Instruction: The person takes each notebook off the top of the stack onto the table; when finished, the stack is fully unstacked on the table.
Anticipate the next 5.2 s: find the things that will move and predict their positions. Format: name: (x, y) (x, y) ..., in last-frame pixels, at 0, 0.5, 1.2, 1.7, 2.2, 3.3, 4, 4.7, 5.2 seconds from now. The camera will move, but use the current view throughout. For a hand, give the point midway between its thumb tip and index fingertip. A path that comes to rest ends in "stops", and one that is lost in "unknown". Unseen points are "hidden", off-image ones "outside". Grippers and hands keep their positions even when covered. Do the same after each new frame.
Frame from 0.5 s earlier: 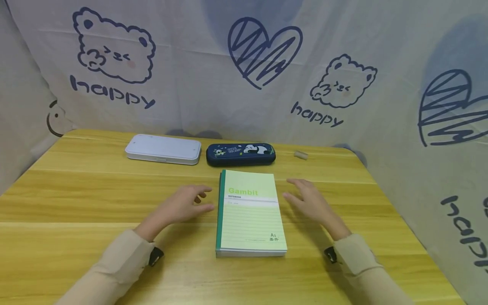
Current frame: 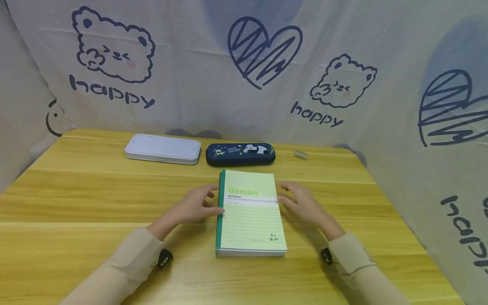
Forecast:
green Gambit notebook: (251, 209) (250, 209) (247, 208) (240, 209) (236, 207) (196, 191) (184, 201) (188, 209) (187, 211)
left hand: (221, 195) (227, 199) (226, 200) (222, 199) (221, 199) (183, 187) (171, 195) (176, 203) (173, 210)
right hand: (275, 187) (272, 189) (270, 188) (269, 190) (268, 194) stops

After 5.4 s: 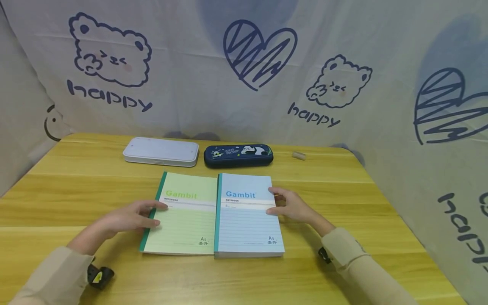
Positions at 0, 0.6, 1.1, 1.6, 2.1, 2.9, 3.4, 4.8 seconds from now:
light blue Gambit notebook: (248, 213) (248, 213) (248, 213) (248, 213) (248, 213) (248, 213) (248, 212) (228, 210)
left hand: (167, 214) (169, 203) (192, 201) (214, 201) (223, 202) (227, 206) (227, 207) (212, 198)

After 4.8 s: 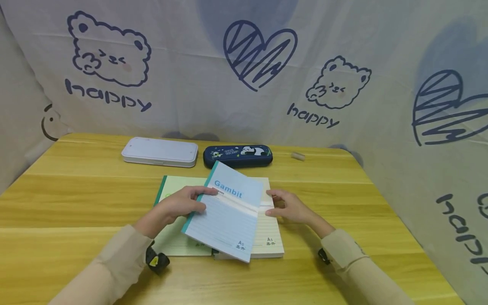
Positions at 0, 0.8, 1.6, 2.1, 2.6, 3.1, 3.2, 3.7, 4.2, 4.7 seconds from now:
light blue Gambit notebook: (228, 211) (220, 208) (191, 196) (164, 190) (135, 192) (111, 192) (107, 193) (109, 198) (109, 207) (110, 212)
left hand: (212, 198) (207, 196) (180, 187) (156, 184) (127, 187) (108, 185) (106, 184) (108, 190) (109, 198) (106, 206)

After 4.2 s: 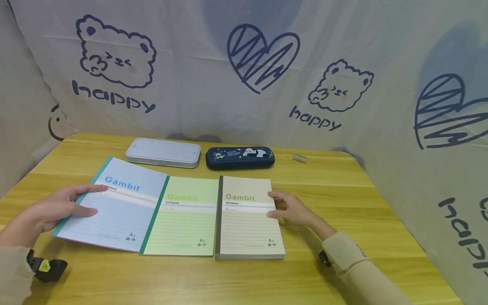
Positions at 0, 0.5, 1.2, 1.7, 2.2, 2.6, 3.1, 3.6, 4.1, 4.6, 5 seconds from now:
light blue Gambit notebook: (114, 204) (114, 210) (116, 209) (119, 213) stops
left hand: (113, 197) (109, 205) (108, 206) (102, 208) (111, 199) (124, 194) (148, 192) (166, 189) (189, 191) (214, 195) (226, 199)

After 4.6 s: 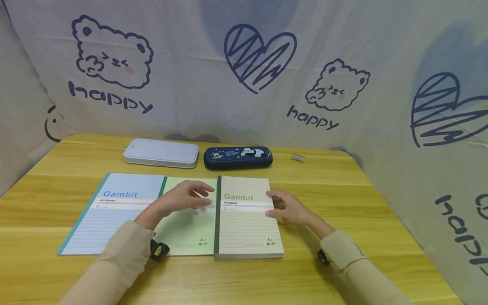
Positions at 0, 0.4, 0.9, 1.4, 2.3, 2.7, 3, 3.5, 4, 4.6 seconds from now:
beige Gambit notebook: (247, 214) (247, 214) (247, 214) (247, 214) (246, 213) (245, 213) (243, 213) (236, 213) (225, 212) (215, 207)
left hand: (212, 194) (224, 199) (227, 203) (227, 205) (225, 205) (224, 205) (223, 204) (217, 204) (211, 201) (205, 197)

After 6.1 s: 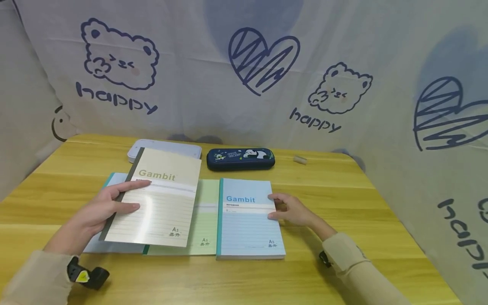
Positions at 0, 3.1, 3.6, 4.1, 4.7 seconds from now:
beige Gambit notebook: (155, 196) hidden (45, 209) stops

